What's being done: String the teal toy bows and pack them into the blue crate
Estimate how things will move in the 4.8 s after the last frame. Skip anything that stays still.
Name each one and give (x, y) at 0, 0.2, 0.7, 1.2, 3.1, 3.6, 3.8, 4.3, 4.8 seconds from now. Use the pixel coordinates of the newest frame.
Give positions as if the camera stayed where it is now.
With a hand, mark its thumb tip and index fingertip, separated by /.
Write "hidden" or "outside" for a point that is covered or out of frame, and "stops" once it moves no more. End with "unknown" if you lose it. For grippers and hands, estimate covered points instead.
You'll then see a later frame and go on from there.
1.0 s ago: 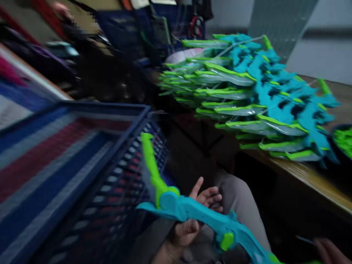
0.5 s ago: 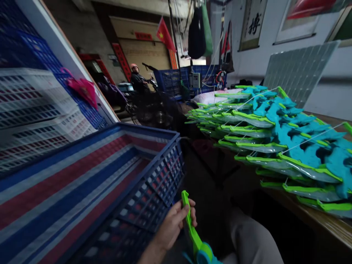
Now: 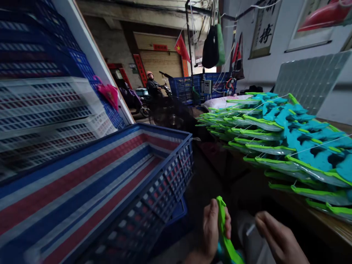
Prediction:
teal and green toy bow: (230, 249) outside outside (208, 235) outside outside outside outside outside
white bowstring: (251, 230) (222, 223) (210, 227) (209, 227) hidden (231, 216) (239, 230) (227, 219) (226, 228)
left hand: (212, 197)/(226, 215) (201, 203)/(217, 234) (203, 203)/(208, 239) (206, 204)/(208, 232) (212, 207)/(228, 205) (226, 217)/(233, 210) (224, 219)/(228, 225) (227, 220)/(228, 228) (222, 226)/(224, 236)
right hand: (257, 224)/(258, 233) (230, 209)/(231, 221) (221, 222)/(221, 236) (220, 222)/(217, 236) (227, 219)/(217, 215) (243, 202)/(242, 220) (260, 199)/(257, 206) (231, 218)/(228, 224) (227, 223)/(232, 238)

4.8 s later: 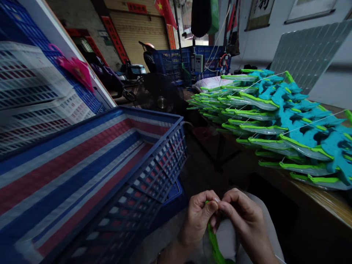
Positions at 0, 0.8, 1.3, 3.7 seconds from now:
teal and green toy bow: (217, 251) outside (220, 258) hidden
white bowstring: (219, 204) outside (279, 258) outside
right hand: (220, 200)/(225, 212) (226, 207)/(219, 211) (227, 202)/(224, 211) (247, 206)/(249, 213)

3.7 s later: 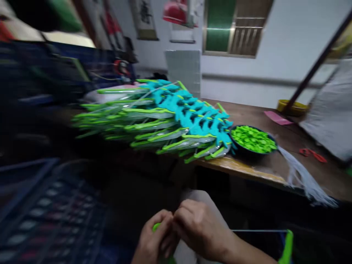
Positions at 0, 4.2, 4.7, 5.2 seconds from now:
right hand: (173, 222)/(176, 228) (219, 191)/(212, 190) (279, 167)/(273, 165) (256, 148)/(253, 147)

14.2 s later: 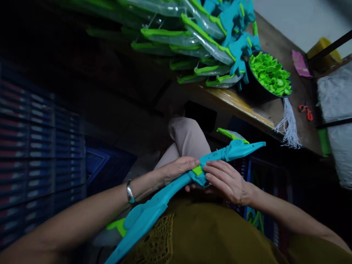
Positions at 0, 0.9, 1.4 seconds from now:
teal and green toy bow: (197, 172) (187, 163) (179, 168)
small green plastic cap: (197, 170) (189, 171) hidden
right hand: (211, 187)/(205, 177) (243, 138)/(244, 131) (217, 162)/(214, 157)

